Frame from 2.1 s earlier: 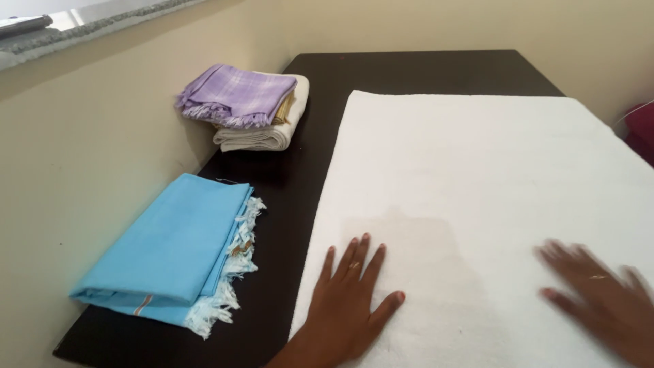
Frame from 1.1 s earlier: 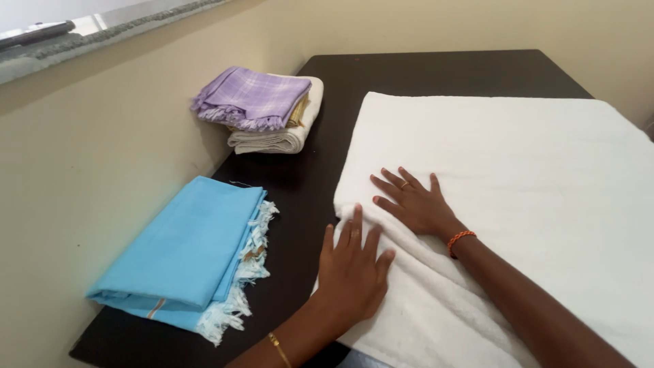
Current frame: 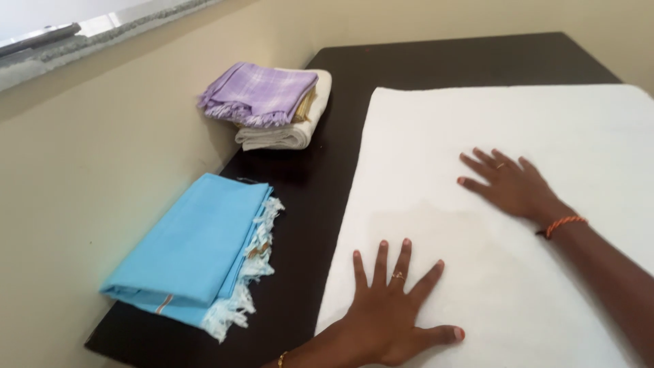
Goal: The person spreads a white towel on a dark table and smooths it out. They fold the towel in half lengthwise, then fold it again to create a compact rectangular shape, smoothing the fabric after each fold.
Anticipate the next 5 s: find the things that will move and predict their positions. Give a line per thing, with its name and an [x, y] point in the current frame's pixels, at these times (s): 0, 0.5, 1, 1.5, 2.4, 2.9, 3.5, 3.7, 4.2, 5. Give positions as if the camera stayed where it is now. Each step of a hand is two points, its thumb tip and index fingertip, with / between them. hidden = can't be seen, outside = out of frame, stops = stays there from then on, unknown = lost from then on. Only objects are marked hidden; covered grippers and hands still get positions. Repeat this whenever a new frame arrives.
left hand: [459, 328]/[437, 256] [446, 172]/[427, 151] [411, 171]/[389, 149] [416, 195]/[396, 168] [387, 167]/[372, 149] [411, 150]/[398, 122] [433, 128]/[421, 116] [428, 127]/[418, 116] [407, 128]/[392, 115] [452, 111]/[440, 95]
right hand: [463, 184]/[465, 156] [454, 192]/[458, 165] [464, 189]/[480, 163] [473, 215]/[491, 185] [468, 170]/[477, 149] [490, 153]/[496, 133] [428, 142]/[430, 125] [420, 146]/[426, 128] [468, 136]/[484, 116] [472, 125]/[468, 110]

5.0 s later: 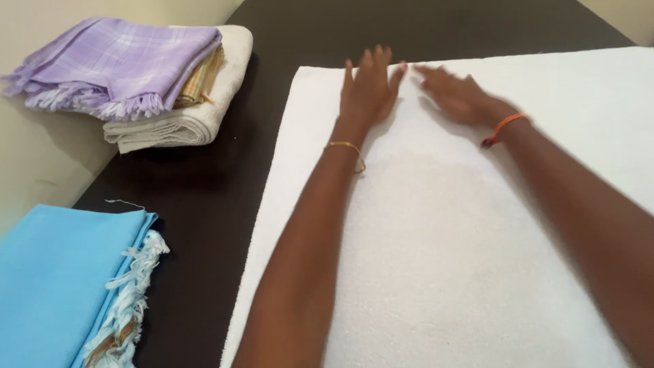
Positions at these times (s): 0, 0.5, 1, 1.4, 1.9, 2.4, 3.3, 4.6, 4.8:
left hand: [399, 68]/[384, 46] [400, 90]/[390, 72] [397, 88]/[377, 66] [385, 85]/[353, 65] [363, 86]/[336, 67] [444, 128]/[413, 94] [353, 96]/[319, 75] [379, 160]/[375, 131] [376, 146]/[374, 118]
right hand: [427, 86]/[421, 66] [408, 88]/[411, 80] [400, 88]/[404, 69] [401, 90]/[412, 65] [437, 82]/[457, 57] [432, 87]/[452, 60] [530, 85]/[538, 60] [389, 168]/[386, 137] [388, 153]/[384, 125]

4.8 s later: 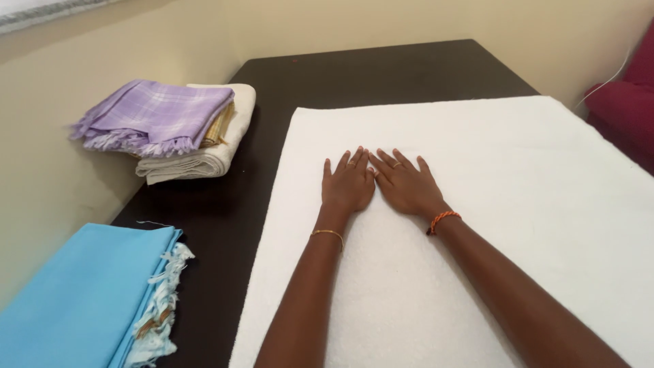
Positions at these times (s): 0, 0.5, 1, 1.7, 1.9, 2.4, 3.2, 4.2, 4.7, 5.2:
large white towel: [455, 227] [455, 227] [455, 227] [455, 227] [455, 227] [455, 227] [453, 214] [414, 222] [407, 222] [409, 178]
left hand: [368, 170]/[365, 150] [366, 147]/[362, 130] [341, 147]/[334, 132] [349, 153]/[336, 129] [373, 158]/[364, 135] [364, 157]/[362, 140] [366, 157]/[362, 138] [296, 186]/[287, 162] [297, 184]/[287, 162] [347, 160]/[337, 131]
right hand: [377, 176]/[373, 155] [372, 148]/[368, 132] [395, 145]/[401, 128] [401, 146]/[409, 129] [372, 164]/[371, 143] [372, 173]/[370, 153] [387, 236]/[383, 199] [314, 234]/[319, 199] [527, 191]/[541, 166] [457, 173]/[466, 147]

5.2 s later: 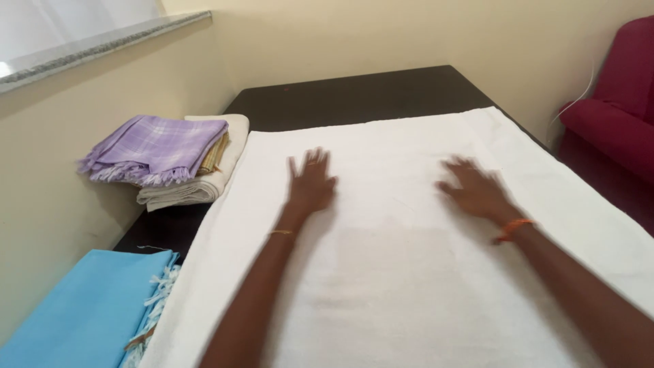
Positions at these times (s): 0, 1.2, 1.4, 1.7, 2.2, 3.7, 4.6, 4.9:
left hand: [334, 179]/[324, 152] [401, 154]/[378, 130] [413, 117]/[389, 100] [407, 133]/[393, 125] [390, 128]/[368, 118] [416, 133]/[411, 124] [400, 130]/[376, 120] [398, 129]/[374, 120]
right hand: [438, 187]/[446, 163] [406, 160]/[401, 138] [398, 156]/[397, 131] [406, 144]/[404, 131] [483, 120]/[494, 106] [417, 131]/[417, 119] [459, 123]/[468, 110] [464, 121]/[474, 109]

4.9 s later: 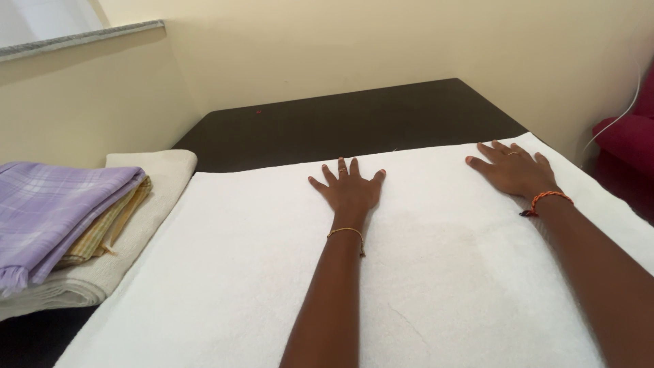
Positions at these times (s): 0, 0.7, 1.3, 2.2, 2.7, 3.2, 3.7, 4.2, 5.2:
left hand: [382, 174]/[352, 159] [526, 253]/[498, 206] [407, 200]/[398, 176] [400, 196]/[388, 172] [397, 193]/[377, 171] [451, 198]/[431, 159] [398, 290]/[374, 241] [405, 312]/[386, 260] [448, 293]/[424, 244]
right hand: [469, 163]/[481, 146] [467, 167]/[478, 148] [416, 146]/[436, 133] [487, 222]/[504, 190] [568, 201]/[588, 175] [581, 184]/[617, 154] [416, 275]/[413, 236] [473, 295]/[480, 246] [469, 348]/[487, 289]

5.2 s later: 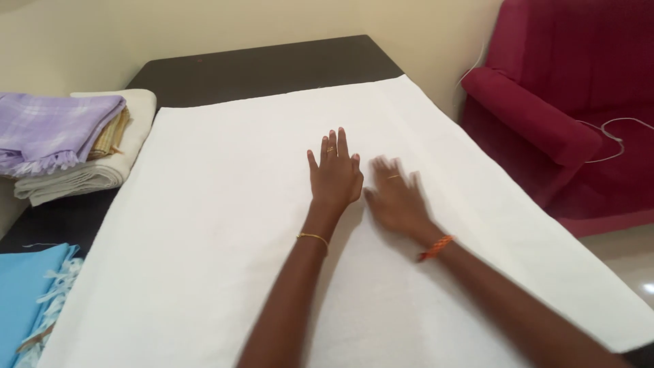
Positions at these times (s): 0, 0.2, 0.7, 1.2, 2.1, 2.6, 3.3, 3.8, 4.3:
left hand: [355, 164]/[340, 138] [358, 165]/[347, 150] [366, 174]/[349, 153] [366, 176]/[350, 155] [382, 180]/[380, 160] [382, 181]/[381, 162] [386, 186]/[381, 164] outside/[472, 325] [368, 340]/[354, 277]
right hand: [367, 193]/[379, 161] [351, 196]/[356, 167] [393, 199]/[423, 167] [501, 259]/[537, 221] [353, 310]/[365, 255] [444, 281]/[463, 239] [545, 280]/[588, 253] [560, 273]/[592, 256] [395, 320]/[392, 264]

